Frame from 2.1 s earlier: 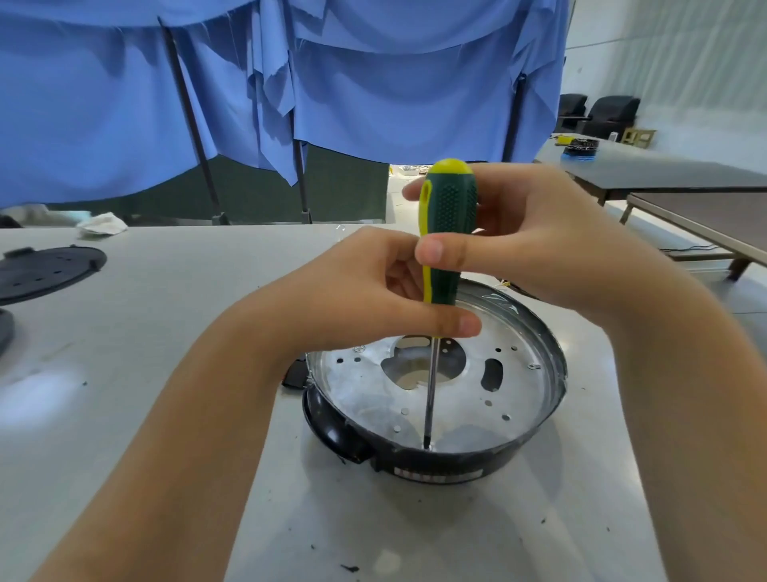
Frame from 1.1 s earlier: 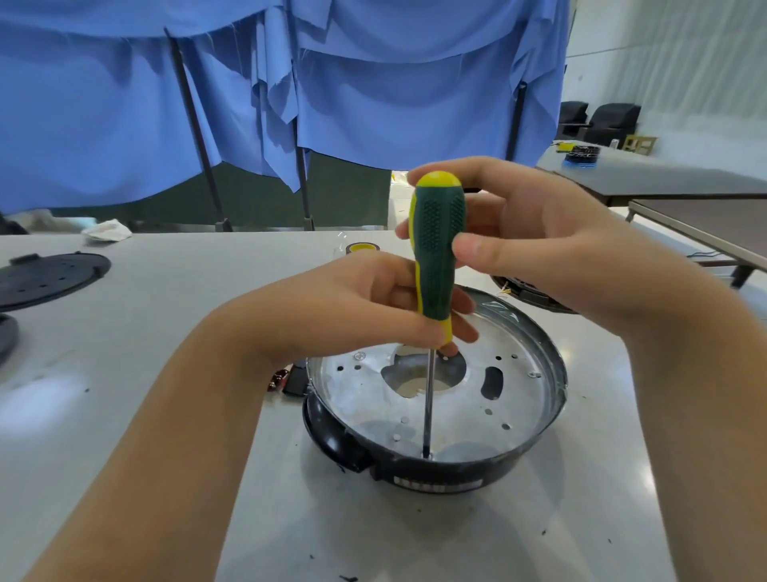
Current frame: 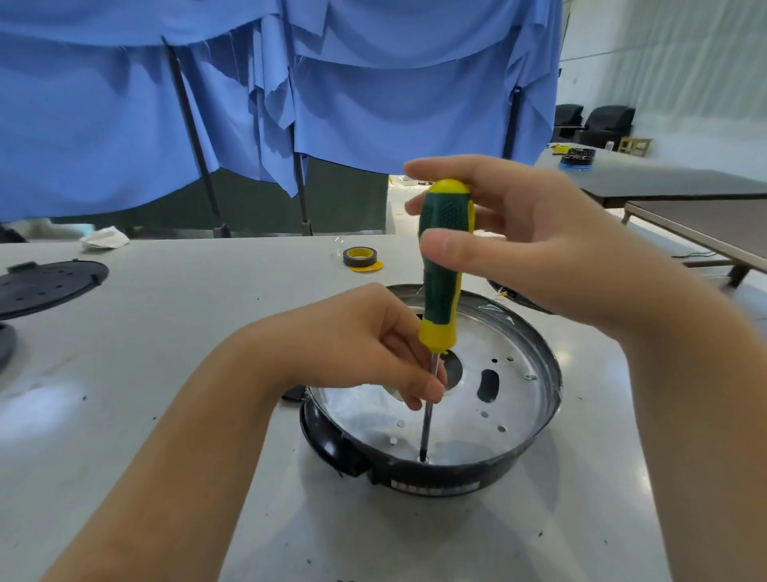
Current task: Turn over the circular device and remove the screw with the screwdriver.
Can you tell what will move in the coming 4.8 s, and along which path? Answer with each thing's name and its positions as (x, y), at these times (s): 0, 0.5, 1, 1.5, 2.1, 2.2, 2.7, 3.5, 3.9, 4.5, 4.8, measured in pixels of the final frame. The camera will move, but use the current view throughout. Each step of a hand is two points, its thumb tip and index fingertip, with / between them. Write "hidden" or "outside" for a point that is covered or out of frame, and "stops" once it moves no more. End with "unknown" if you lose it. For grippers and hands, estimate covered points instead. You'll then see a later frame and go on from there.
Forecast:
left hand: (439, 393)/(447, 388) (445, 396)/(457, 378) (449, 402)/(449, 393) (438, 406)/(452, 400) (435, 411)/(450, 399) (436, 410)/(448, 401) (445, 411)/(455, 398) (450, 398)/(455, 393) (461, 406)/(449, 395) stops
right hand: (422, 243)/(401, 175) (420, 244)/(414, 165) (416, 260)/(397, 176) (436, 280)/(406, 168) (423, 308)/(402, 257) (443, 305)/(399, 240) (421, 317)/(408, 244) (435, 318)/(405, 238) (431, 322)/(401, 237) (423, 332)/(397, 265) (430, 333)/(394, 234)

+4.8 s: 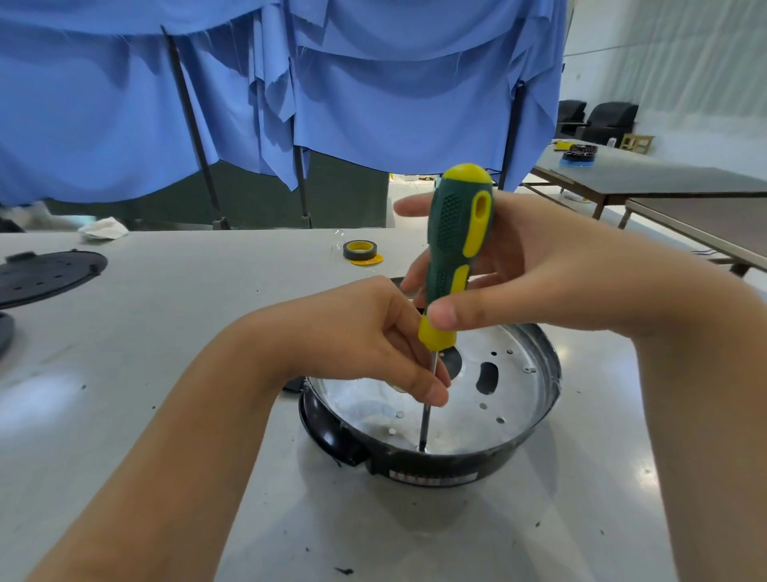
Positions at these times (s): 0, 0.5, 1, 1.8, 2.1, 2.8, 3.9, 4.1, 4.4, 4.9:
green and yellow screwdriver: (446, 290) (435, 286) (437, 284) (444, 278) (459, 259) (459, 271) (454, 270) (454, 270) (456, 268) (461, 253)
left hand: (455, 397)/(454, 389) (440, 397)/(455, 388) (448, 391)/(443, 383) (427, 404)/(434, 391) (421, 435)/(431, 424) (436, 442)/(427, 443) (440, 438)/(430, 440) (440, 440)/(428, 442) (442, 439)/(428, 440) (431, 416)/(429, 443)
right hand: (431, 322)/(395, 223) (430, 316)/(398, 236) (421, 311)/(402, 229) (442, 300)/(412, 181) (446, 284)/(433, 162) (439, 294)/(422, 197) (430, 291)/(420, 200) (429, 291)/(420, 202) (430, 289)/(422, 201) (438, 265)/(429, 172)

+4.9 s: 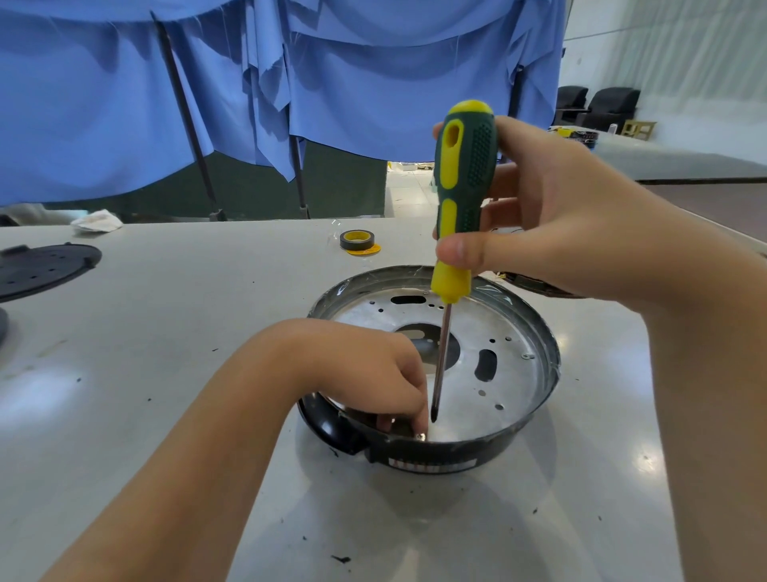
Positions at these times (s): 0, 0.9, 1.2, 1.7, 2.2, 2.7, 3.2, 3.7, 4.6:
green and yellow screwdriver: (457, 238) (433, 263) (430, 270) (430, 269) (435, 269) (430, 268) (437, 268) stops
left hand: (429, 405)/(426, 432) (400, 373)/(425, 401) (408, 335)/(437, 338) (435, 340)/(444, 307) (432, 317)/(459, 293) (433, 314)/(459, 288) (438, 316)/(457, 286) (434, 320)/(460, 286) (443, 323)/(459, 288)
right hand: (433, 250)/(424, 154) (412, 291)/(401, 200) (393, 304)/(401, 215) (432, 291)/(388, 194) (438, 250)/(403, 165) (450, 239)/(408, 143) (449, 220)/(409, 149) (459, 213)/(410, 144) (411, 224)/(402, 160)

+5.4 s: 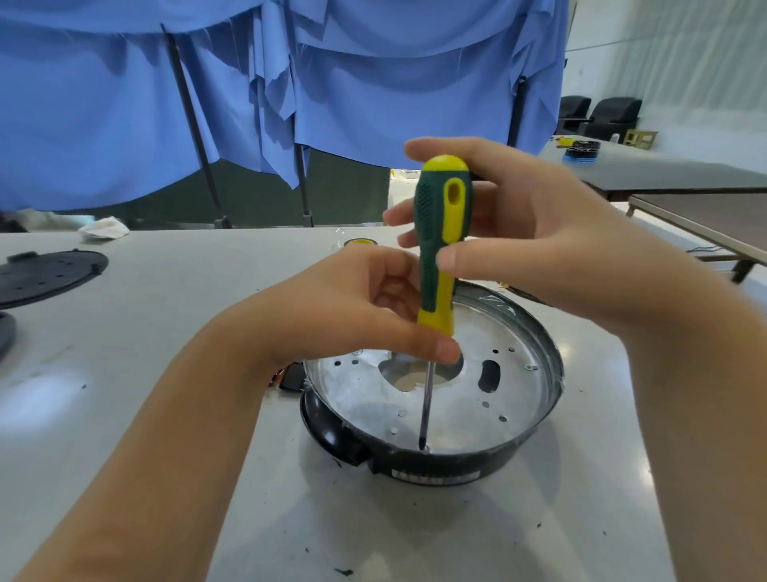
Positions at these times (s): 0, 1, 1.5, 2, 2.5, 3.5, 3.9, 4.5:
green and yellow screwdriver: (437, 280) (434, 257) (466, 252) (457, 262) (455, 262) (460, 260) (443, 263) (417, 269)
long thin screw: hidden (424, 447) (424, 447) hidden hidden (425, 415) (336, 327) (272, 405)
left hand: (448, 359)/(449, 309) (459, 337)/(444, 298) (440, 419)/(438, 419) (434, 442)/(433, 444) (444, 439)/(428, 436) (423, 385)/(433, 388) (325, 302)/(336, 307) (267, 388)/(263, 394)
right hand: (437, 261)/(401, 158) (409, 235)/(413, 207) (433, 223)/(439, 195) (423, 238)/(426, 209) (419, 241)/(425, 209) (426, 235)/(430, 205) (409, 240)/(411, 207) (377, 246)/(376, 203)

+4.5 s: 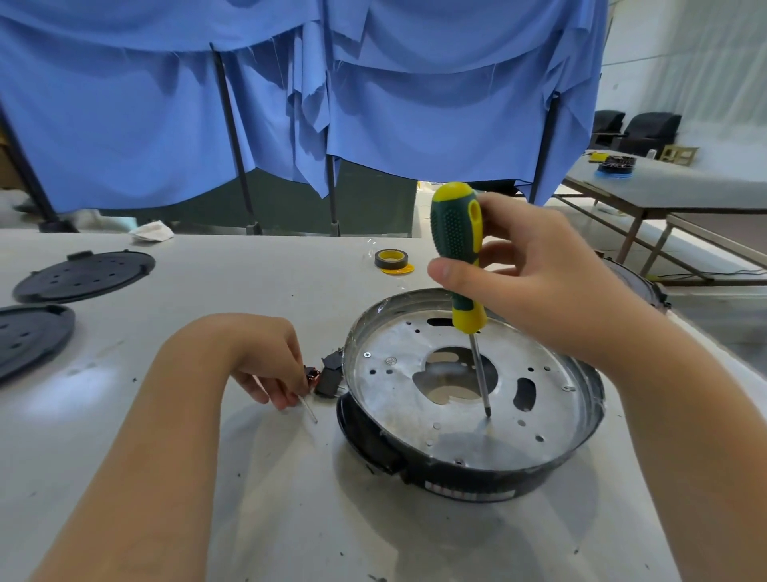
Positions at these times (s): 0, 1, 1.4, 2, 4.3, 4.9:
green and yellow screwdriver: (464, 286) (500, 258) (516, 247) (595, 233) (526, 359) (519, 367)
round black device with silver inner plate: (471, 394) (471, 395) (470, 385) (472, 368) (455, 360) (450, 362)
left hand: (303, 392)/(298, 398) (468, 505)/(461, 451) (445, 437)/(460, 445) (458, 420)/(470, 419) (453, 459)/(457, 470) (321, 410)/(315, 404)
right hand: (426, 262)/(425, 220) (466, 219)/(472, 199) (481, 208)/(489, 182) (526, 178)/(548, 157) (480, 405)/(489, 382) (477, 419)/(486, 395)

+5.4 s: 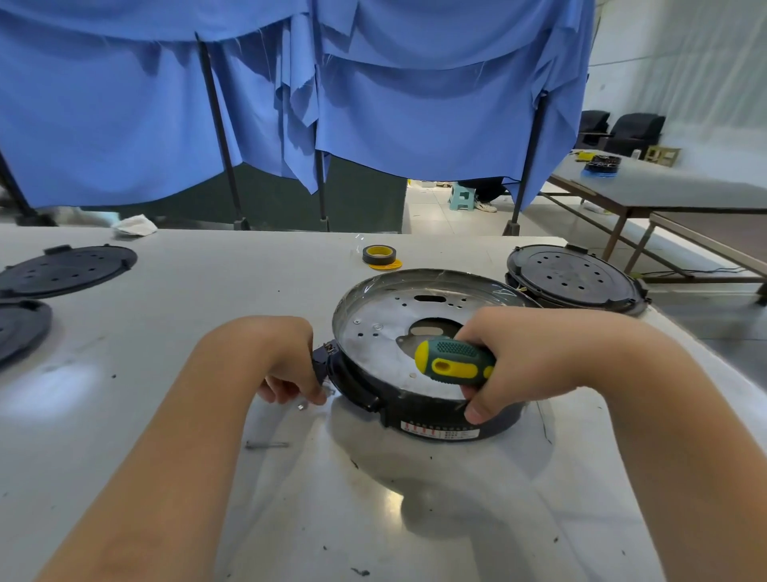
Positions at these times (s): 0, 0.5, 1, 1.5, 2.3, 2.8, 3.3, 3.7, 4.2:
green and yellow screwdriver: (491, 366) (485, 372) (511, 287) (521, 249) (531, 228) (509, 251) (504, 256) (496, 260) (493, 264)
round black device with silver inner plate: (434, 354) (434, 355) (446, 356) (437, 354) (415, 357) stops
left hand: (323, 401)/(303, 398) (325, 372)/(319, 368) (450, 361)/(429, 362) (462, 394)/(505, 400) (472, 408)/(482, 403) (458, 419)/(464, 412) (450, 415)/(453, 408) (444, 415)/(446, 407) (443, 415)/(445, 408)
right hand: (456, 418)/(460, 390) (439, 419)/(450, 385) (464, 242)/(456, 248) (503, 188)/(506, 184) (531, 162)/(537, 159) (492, 201)/(513, 184) (492, 204)/(510, 192) (472, 218)/(500, 197) (471, 233)/(487, 201)

